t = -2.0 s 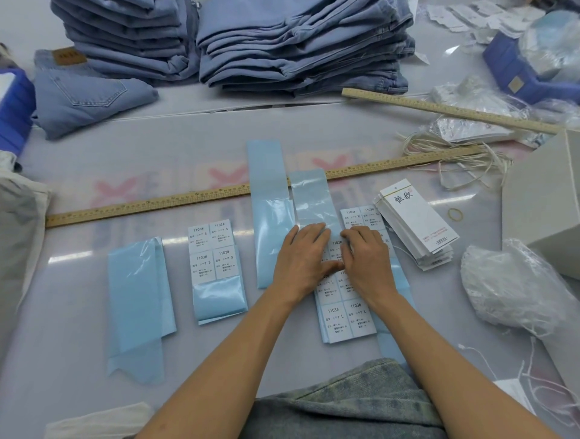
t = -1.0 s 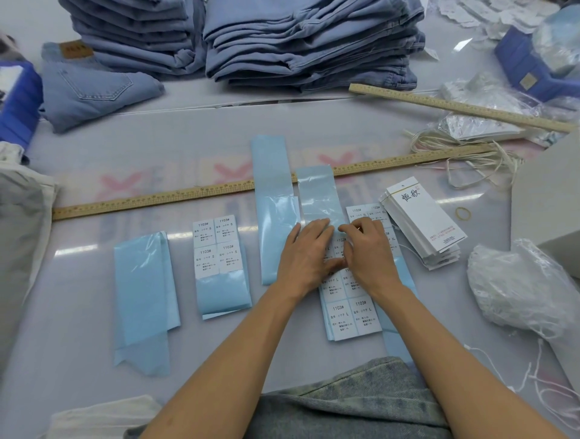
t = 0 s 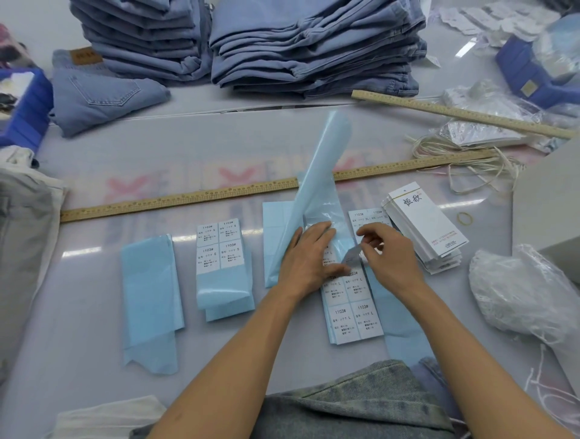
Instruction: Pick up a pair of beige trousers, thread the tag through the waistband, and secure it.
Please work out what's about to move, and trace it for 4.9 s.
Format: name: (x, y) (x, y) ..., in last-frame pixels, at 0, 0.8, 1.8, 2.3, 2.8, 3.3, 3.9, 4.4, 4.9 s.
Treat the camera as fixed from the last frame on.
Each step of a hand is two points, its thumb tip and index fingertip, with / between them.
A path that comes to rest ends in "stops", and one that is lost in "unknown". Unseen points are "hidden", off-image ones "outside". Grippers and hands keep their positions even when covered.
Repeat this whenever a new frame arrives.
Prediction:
small white printed sticker: (353, 256) (570, 335) (569, 371) (568, 371) outside hidden outside outside outside
white paper hang tag: (428, 219) (433, 220) (442, 203) (418, 152) (410, 228) outside outside outside outside
left hand: (350, 267)/(331, 223) (420, 251)/(425, 231) (458, 220)/(446, 220) (413, 125)/(414, 127) (375, 253)/(382, 234) outside outside outside outside
right hand: (367, 245)/(357, 236) outside outside outside outside unknown

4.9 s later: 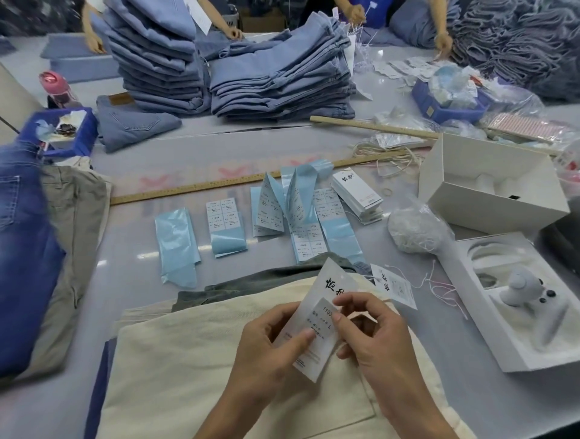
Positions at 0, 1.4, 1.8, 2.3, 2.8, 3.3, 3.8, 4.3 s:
small white printed sticker: (322, 321) (352, 291) (352, 291) (351, 289) stops
white paper hang tag: (320, 320) (351, 280) (352, 283) (351, 282) stops
white tag string: (420, 281) (403, 276) (404, 276) (405, 268) (409, 242) (370, 237) (376, 229) (372, 231)
left hand: (317, 331)/(315, 303) (349, 259)/(347, 259) (351, 260)/(349, 265) (350, 259)/(348, 261) (345, 259)/(344, 264) (339, 249)/(343, 251) (330, 248)/(338, 245) (329, 247)/(336, 241)
right hand: (331, 314)/(334, 300) (413, 285)/(412, 287) (421, 290)/(416, 285) (420, 278)/(416, 269) (426, 229)/(419, 223) (365, 238)/(364, 235) (360, 223)/(362, 225) (355, 226)/(357, 226)

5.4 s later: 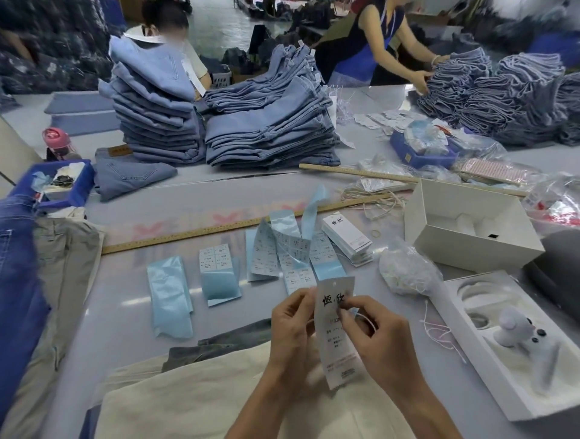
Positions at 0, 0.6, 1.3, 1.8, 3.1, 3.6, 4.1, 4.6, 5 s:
small white printed sticker: (336, 333) (349, 336) hidden hidden hidden hidden hidden hidden hidden
white paper hang tag: (338, 332) (351, 337) (389, 324) hidden (455, 398) (455, 398) (455, 398) (406, 380) (390, 368)
white tag string: (361, 315) (361, 287) (387, 268) (404, 312) (371, 329) (371, 334) (373, 335) (365, 326) (365, 314)
left hand: (319, 289)/(332, 294) (346, 288)/(357, 281) (390, 272)/(399, 243) (396, 298)/(398, 293) (356, 331)/(369, 331) (359, 335)/(372, 338) (367, 334)/(371, 341) (350, 296)/(344, 286) (357, 270)/(346, 257)
right hand: (339, 315)/(337, 311) (355, 297)/(355, 299) (384, 287)/(385, 269) (416, 327)/(416, 325) (366, 347)/(371, 349) (362, 351)/(369, 353) (366, 347)/(370, 344) (404, 364)/(400, 351) (383, 364)/(386, 358)

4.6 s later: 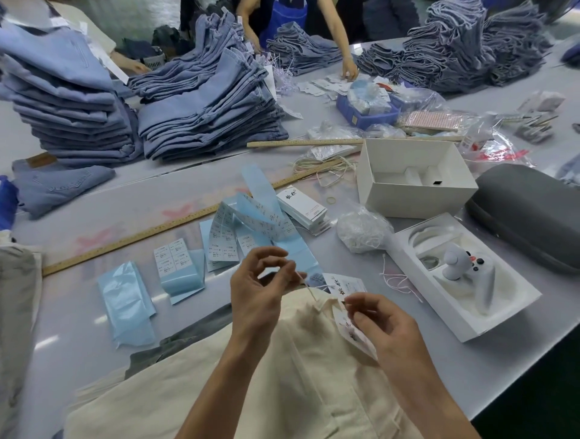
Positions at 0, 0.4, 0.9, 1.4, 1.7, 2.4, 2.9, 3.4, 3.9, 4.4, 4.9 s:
white paper hang tag: (354, 329) (339, 323) (347, 320) (344, 329) (342, 328) (355, 335) hidden hidden hidden hidden hidden
white tag string: (311, 290) (302, 278) (322, 288) (338, 292) (337, 292) (329, 289) hidden hidden hidden hidden hidden
blue-backed label strip: (222, 235) (222, 235) (222, 235) (222, 235) (222, 235) (222, 235) (218, 230) (223, 230) (213, 237) (228, 249) (227, 241)
left hand: (293, 264)/(285, 255) (288, 237)/(277, 227) (318, 270)/(322, 258) (340, 290)/(322, 286) (336, 291)/(319, 286) (322, 285)/(326, 285) (248, 266)/(255, 245) (213, 277)/(221, 261) (200, 262)/(207, 246) (240, 261)/(229, 255) (223, 252)/(226, 252)
right hand: (353, 316)/(345, 305) (334, 320)/(334, 314) (338, 297)/(343, 298) (350, 293)/(342, 290) (347, 292)/(338, 293) (328, 289)/(329, 284) (270, 226)/(280, 200) (247, 219)/(242, 213) (219, 242)/(209, 245) (276, 216)/(294, 213) (258, 216)/(263, 222)

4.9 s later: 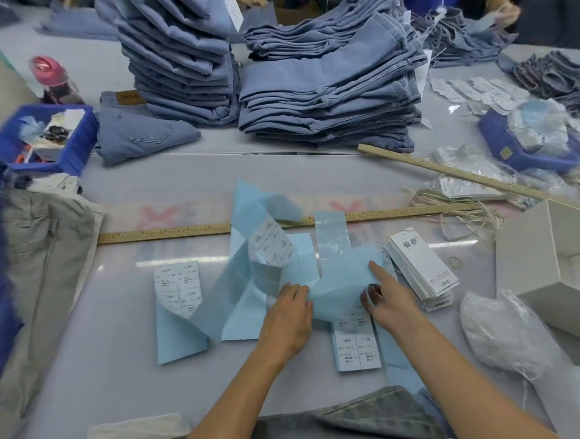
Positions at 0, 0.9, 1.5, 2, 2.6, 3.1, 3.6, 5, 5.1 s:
blue-backed label strip: (186, 310) (190, 281) (174, 286) (176, 274) (170, 326) (181, 330) (168, 354) (150, 314) (145, 309)
blue-backed label strip: (317, 285) (269, 294) stops
blue backing paper scrap: hidden hidden hidden hidden hidden hidden hidden (263, 391) (278, 384)
left hand: (308, 298)/(308, 294) (171, 293)/(167, 302) (104, 324)/(112, 319) (171, 246)/(156, 241) (133, 330)/(144, 328) (124, 359)/(148, 342) (167, 326)/(177, 308) (213, 330)/(198, 343) (188, 314)/(178, 327)
right hand: (365, 263)/(367, 270) (260, 252)/(269, 229) (184, 343)/(176, 338) (189, 370)/(169, 358) (207, 339)/(187, 337) (178, 328)/(181, 318) (175, 421)/(185, 414) (250, 355)/(258, 368) (264, 342)/(267, 354)

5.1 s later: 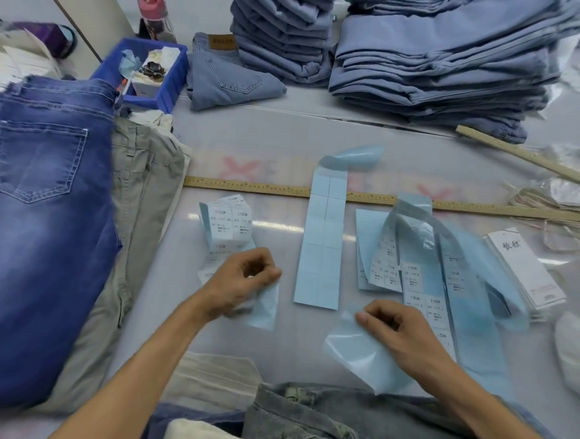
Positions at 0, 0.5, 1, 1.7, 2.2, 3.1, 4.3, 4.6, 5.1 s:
blue-backed label strip: (234, 255) (273, 280) (252, 288) (251, 289) (246, 297) (219, 288) (229, 249) stops
blue-backed label strip: (324, 231) (324, 231) (324, 231) (324, 231) (324, 231) (324, 231) (325, 224) (331, 233) (324, 273)
blue backing paper scrap: (367, 358) (370, 357) (385, 325) hidden hidden hidden hidden hidden hidden
left hand: (284, 269)/(270, 279) (276, 280)/(279, 262) (248, 273)/(245, 242) (258, 299)/(249, 245) (238, 258)/(236, 238) (220, 284)/(224, 253) (316, 229)/(317, 216) (287, 199)/(295, 191) (315, 238)/(315, 217)
right hand: (353, 313)/(358, 326) (347, 306)/(339, 298) (372, 293)/(367, 283) (467, 267)/(462, 237) (262, 294)/(254, 274) (283, 268)/(277, 251) (355, 164)/(363, 151) (327, 273)/(330, 272) (341, 341)/(330, 344)

